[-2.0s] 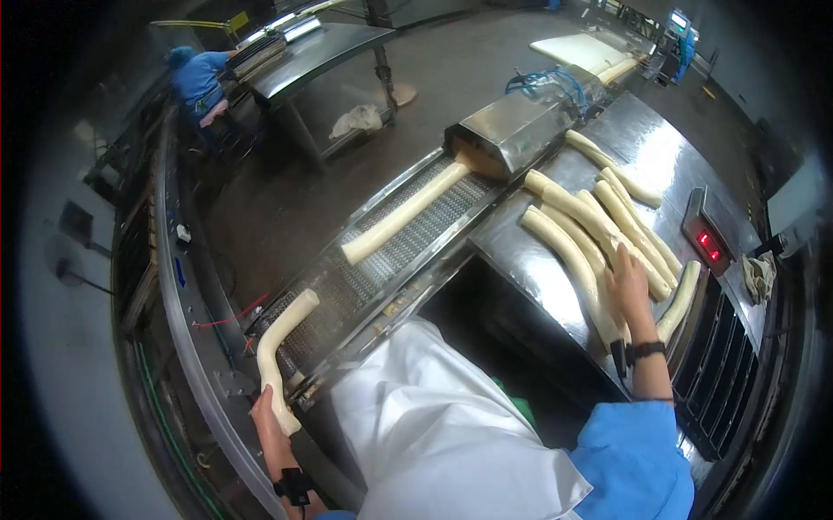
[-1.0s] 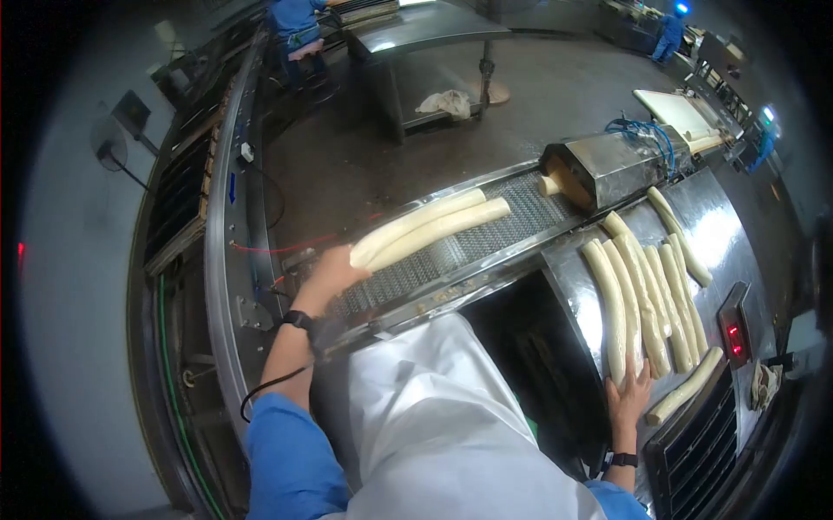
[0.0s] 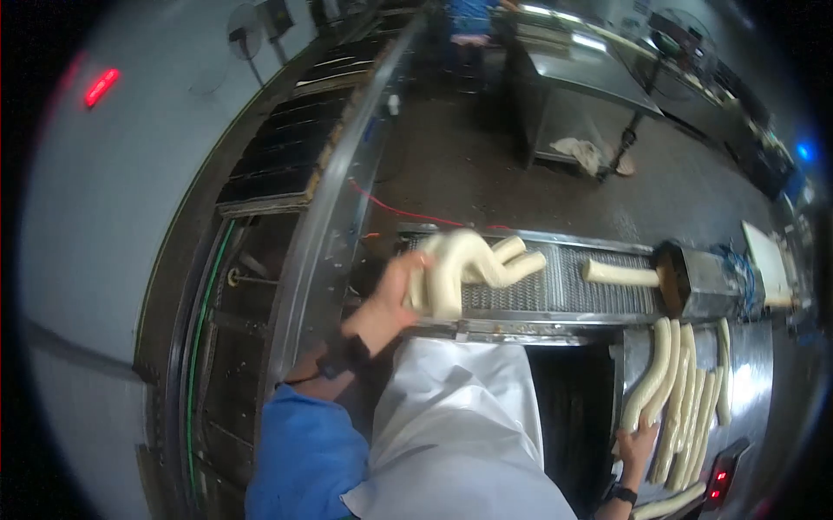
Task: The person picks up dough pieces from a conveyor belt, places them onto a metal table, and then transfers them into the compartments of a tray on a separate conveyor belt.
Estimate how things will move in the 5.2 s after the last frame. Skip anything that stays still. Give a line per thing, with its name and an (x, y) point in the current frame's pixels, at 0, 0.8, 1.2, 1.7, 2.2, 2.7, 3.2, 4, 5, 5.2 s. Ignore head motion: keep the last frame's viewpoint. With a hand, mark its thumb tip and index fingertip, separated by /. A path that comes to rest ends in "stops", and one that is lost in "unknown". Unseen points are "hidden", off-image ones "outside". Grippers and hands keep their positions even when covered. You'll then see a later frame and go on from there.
long pale dough log: (439, 251) (244, 210) (244, 210) (244, 210) (183, 340) (179, 371) (191, 501) stops
long pale dough log: (471, 256) (212, 246) (213, 274) (212, 321) outside stops
long pale dough log: (653, 377) (607, 342) (323, 134) (225, 236) (225, 236) (225, 236) (205, 358) (199, 482) stops
long pale dough log: (669, 376) (623, 333) (328, 90) (245, 210) (245, 210) (245, 210) (245, 210) (207, 383) (194, 450) (194, 450)
long pale dough log: (622, 274) (622, 274) (622, 274) (622, 274) (465, 223) (235, 213) (234, 265) (234, 265) (214, 421) (213, 432)
long pale dough log: hidden hidden hidden (591, 304) (591, 304) (589, 292) (587, 284) (531, 286) (488, 270) (597, 249)
left hand: (432, 257)/(452, 246) (248, 221)/(245, 222) (238, 248)/(225, 268) (218, 301)/(215, 304) (243, 337)/(228, 324) (219, 351)/(215, 344) (220, 338)/(215, 344) (184, 344)/(177, 349) (205, 415)/(190, 405) (218, 428)/(206, 423)
right hand: (621, 435)/(645, 413) (630, 336)/(642, 312) (448, 3)/(433, 23) (447, 235)/(448, 226) (432, 234)/(440, 220) (268, 223)/(267, 162) (516, 270)/(511, 247) (480, 287)/(486, 270) (519, 237)/(518, 227) (676, 232)/(672, 215)

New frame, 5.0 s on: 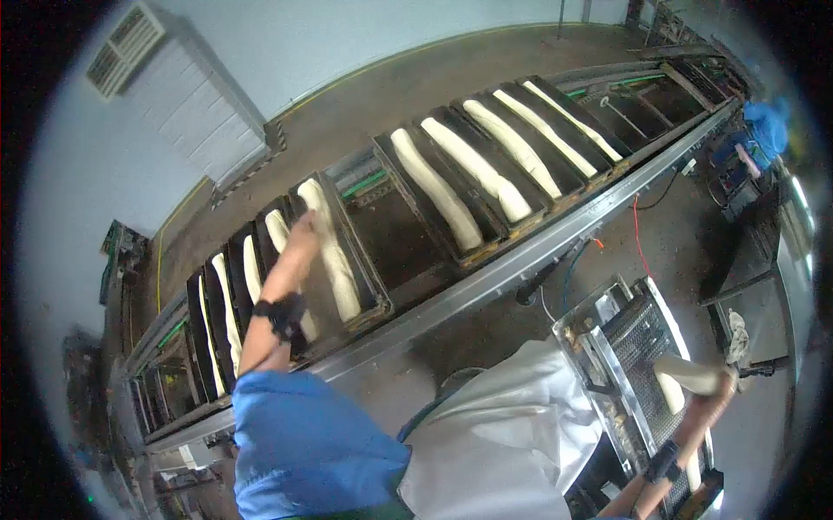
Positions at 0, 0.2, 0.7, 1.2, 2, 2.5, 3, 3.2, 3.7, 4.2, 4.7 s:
long pale dough log: (331, 250) (316, 257) (319, 222) hidden hidden hidden hidden hidden hidden hidden hidden
long pale dough log: (696, 377) (726, 425) (677, 461) (672, 439) outside stops
long pale dough log: (692, 471) (692, 471) (692, 471) (700, 434) outside stops
long pale dough log: hidden hidden hidden hidden (733, 504) (733, 504) (733, 504) (733, 504) (720, 440) (709, 429) (701, 408)
left hand: (323, 235)/(313, 211) (322, 257)/(311, 240) (368, 222)/(369, 195) (465, 263)/(477, 239) (616, 372)/(629, 363) (596, 386)/(606, 374) (592, 386)/(601, 379) (627, 402)/(637, 394) (673, 389)/(690, 377) (658, 410)/(666, 398) (634, 369)/(645, 349)
right hand: (727, 376)/(725, 366) (762, 461)/(769, 449) (664, 413)/(681, 388) (671, 386)/(683, 375) outside outside outside outside outside outside outside

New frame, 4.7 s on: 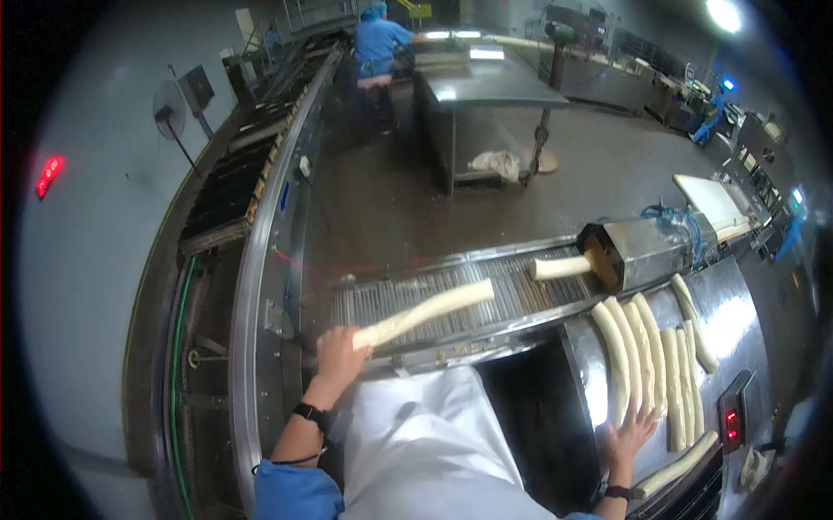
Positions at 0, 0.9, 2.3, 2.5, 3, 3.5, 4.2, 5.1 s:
long pale dough log: (618, 361) (618, 361) (618, 364) (615, 368) (594, 363) (137, 390) (133, 507) (133, 507)
long pale dough log: (633, 354) (633, 354) (631, 353) (628, 355) (609, 350) (180, 320) (169, 406) (170, 469)
long pale dough log: (416, 315) (203, 269) (164, 378) (164, 378) (164, 378) (139, 468) hidden hidden
long pale dough log: (562, 268) (562, 268) (416, 321) (336, 304) (173, 388) (176, 431) (155, 478) outside
long pale dough log: hidden hidden (561, 266) (561, 266) (561, 266) (561, 266) (476, 280) (158, 410)
left hand: (369, 351)/(358, 331) (225, 244)/(231, 224) (391, 339)/(388, 334) (310, 310)/(326, 311) (189, 384)/(185, 373) (192, 452)/(177, 453) (194, 471)/(177, 470) (176, 478)/(171, 468)
right hand: (609, 423)/(635, 397) (613, 418)/(639, 391) (606, 408)/(628, 384) (605, 404)/(628, 382) (592, 379)/(600, 364) (199, 315)/(211, 266) (413, 309)/(412, 292) (195, 468)/(147, 377)

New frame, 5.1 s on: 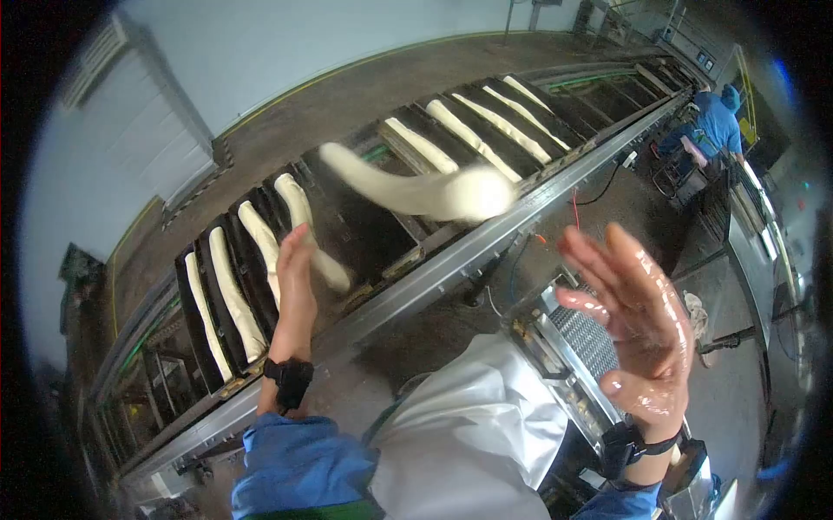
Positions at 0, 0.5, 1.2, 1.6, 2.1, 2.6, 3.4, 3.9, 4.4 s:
long pale dough log: (303, 226) (263, 222) (256, 255) hidden hidden hidden hidden hidden hidden
long pale dough log: (416, 192) (314, 228) hidden hidden hidden hidden hidden hidden hidden
long pale dough log: hidden (677, 418) (691, 399) (683, 461) outside stops
long pale dough log: hidden hidden hidden hidden (722, 460) (722, 460) (722, 460) (722, 460) (675, 384)
left hand: (303, 243)/(305, 226) (290, 225)/(282, 215) (319, 242)/(304, 218) (514, 263)/(527, 254) (532, 255)/(540, 241) (533, 256)/(541, 244) (532, 255)/(539, 242) (528, 250)/(535, 237) (528, 249)/(535, 237)
right hand: (600, 389)/(620, 230) (617, 350)/(627, 322) (638, 368)/(651, 353) (672, 519)/(671, 511) outside outside outside (654, 486)/(671, 483) (610, 334)/(619, 322)

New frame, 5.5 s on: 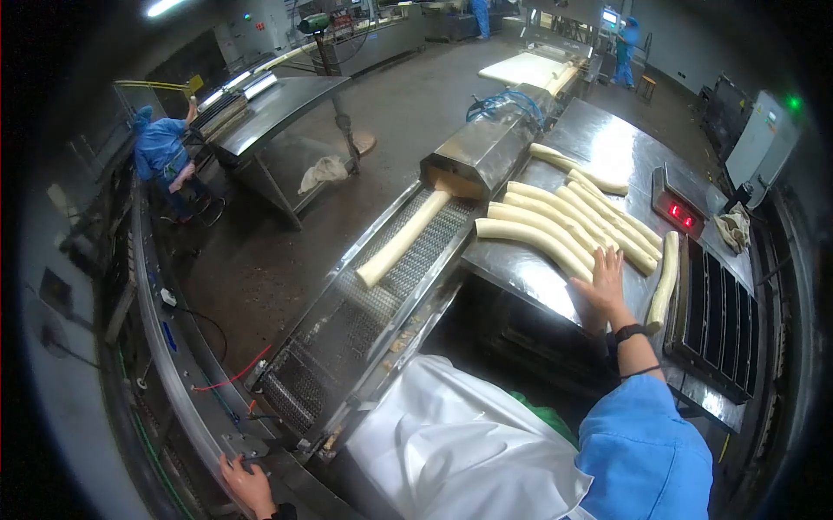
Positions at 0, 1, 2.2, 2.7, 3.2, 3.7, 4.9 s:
long pale dough log: (552, 230) (552, 230) (552, 230) (552, 230) (552, 230) (552, 230) (533, 238)
long pale dough log: (404, 238) (404, 238) (300, 369) (309, 328) (120, 421) (162, 457) (162, 457)
long pale dough log: hidden hidden (402, 238) (402, 238) (402, 238) (349, 302) outside
left hand: (250, 471)/(239, 463) (251, 465)/(239, 460) (290, 411)/(285, 411) (240, 383)/(265, 348) (120, 391)/(123, 382) (327, 355)/(311, 340) (182, 519)/(183, 512)
right hand: (574, 282)/(602, 249) (581, 304)/(591, 258) (566, 295)/(566, 257) (570, 289)/(568, 251) (568, 286)/(570, 249) (569, 289)/(567, 252) (561, 282)/(563, 253)

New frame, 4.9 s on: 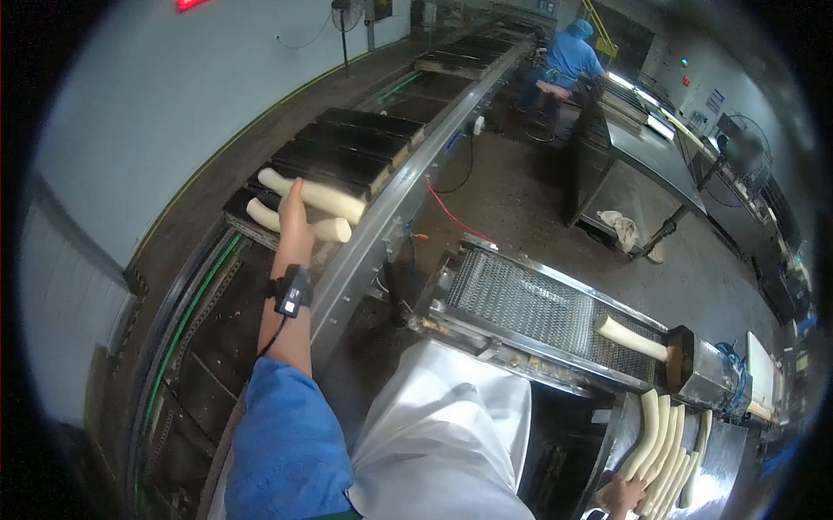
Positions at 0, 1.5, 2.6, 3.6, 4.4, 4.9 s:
long pale dough log: (660, 442) (274, 225) (274, 225) (274, 225) (274, 225) hidden
long pale dough log: (647, 442) (240, 252) (240, 252) (148, 381) (154, 449) hidden
long pale dough log: (294, 226) (197, 323) (165, 397) (165, 397) (165, 397) hidden
long pale dough log: (312, 194) (225, 292) (225, 292) (225, 292) (225, 292) hidden
long pale dough log: (634, 339) (634, 339) (263, 275) (213, 336) (176, 383) hidden
long pale dough log: hidden (568, 309) (666, 444) stops
long pale dough log: hidden (606, 339) (606, 339) (536, 316) (531, 292) (653, 423)
left hand: (306, 184)/(310, 184) (203, 306)/(193, 299) (258, 260)/(244, 249) (149, 356)/(143, 357) (207, 415)/(189, 389) (182, 351)/(178, 328)
right hand: (616, 480)/(638, 473) (489, 287)/(496, 265) (631, 467)/(629, 467) (527, 302)/(531, 280) (536, 288)/(536, 283) (654, 483)/(653, 484)

